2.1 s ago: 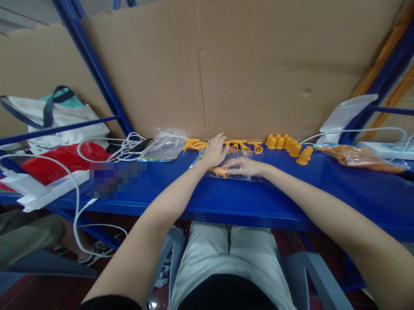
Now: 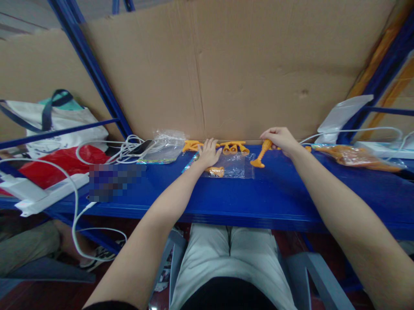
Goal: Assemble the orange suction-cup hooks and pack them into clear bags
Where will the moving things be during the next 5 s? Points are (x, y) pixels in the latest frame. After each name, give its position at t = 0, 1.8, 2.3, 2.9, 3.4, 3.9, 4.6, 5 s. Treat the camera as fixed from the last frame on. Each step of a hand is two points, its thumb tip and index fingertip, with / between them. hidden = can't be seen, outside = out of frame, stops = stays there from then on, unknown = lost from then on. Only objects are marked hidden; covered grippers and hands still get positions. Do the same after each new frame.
clear plastic packing bag: (226, 167) (234, 169) (234, 167) (235, 165) (235, 164) (231, 163) stops
orange plastic hook arm: (262, 153) (230, 160) (226, 159) stops
left hand: (219, 148)/(217, 141) (215, 138)/(219, 138) (220, 142)/(225, 142) (227, 148)/(229, 148) (229, 153)/(228, 150) (225, 151)/(223, 148) stops
right hand: (261, 137)/(261, 138) (232, 164)/(227, 157) (234, 162)/(233, 154) (244, 157)/(239, 159) (257, 153)/(249, 148) (249, 156)/(246, 150) (247, 158)/(239, 149) (250, 157)/(239, 150)

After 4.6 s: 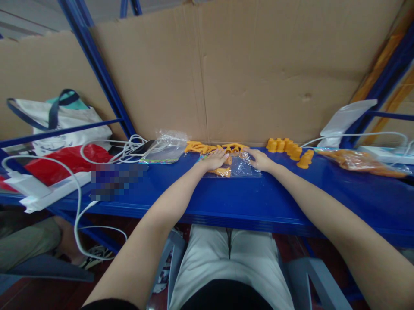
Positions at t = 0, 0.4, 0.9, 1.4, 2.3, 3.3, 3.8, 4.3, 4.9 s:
orange plastic hook arm: (245, 151) (248, 153) (254, 157) (267, 161) (259, 162) (241, 158) (238, 156) (236, 155) (232, 157)
left hand: (228, 154)/(225, 150) (229, 154)/(226, 150) (229, 154)/(226, 151) (229, 154)/(227, 151) (228, 154)/(226, 151) (225, 147)/(224, 156) (214, 147)/(211, 149) unknown
right hand: (248, 160)/(241, 150) (252, 160)/(241, 152) (251, 160)/(248, 151) (263, 158)/(262, 152) (266, 163)/(268, 165) (248, 159)/(248, 162) (248, 159)/(248, 162) (246, 157)/(248, 158) (244, 161)/(241, 161)

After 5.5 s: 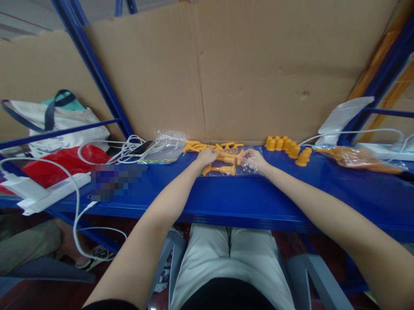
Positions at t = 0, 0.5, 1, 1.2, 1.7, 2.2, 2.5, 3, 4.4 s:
orange plastic hook arm: (235, 146) (235, 146) (235, 146) (235, 146) (235, 146) (239, 147) (241, 147) (263, 137) (246, 162)
left hand: (216, 151)/(215, 155) (216, 150)/(215, 153) (219, 151)/(218, 151) (221, 153)/(218, 151) (221, 153)/(218, 150) (218, 152)/(217, 151) (217, 152)/(218, 152) (217, 153)/(219, 155) (231, 156)/(219, 155)
right hand: (238, 158)/(242, 156) (234, 160)/(232, 160) (236, 163)/(231, 159) (245, 156)/(240, 157) (246, 142)/(240, 141) unknown

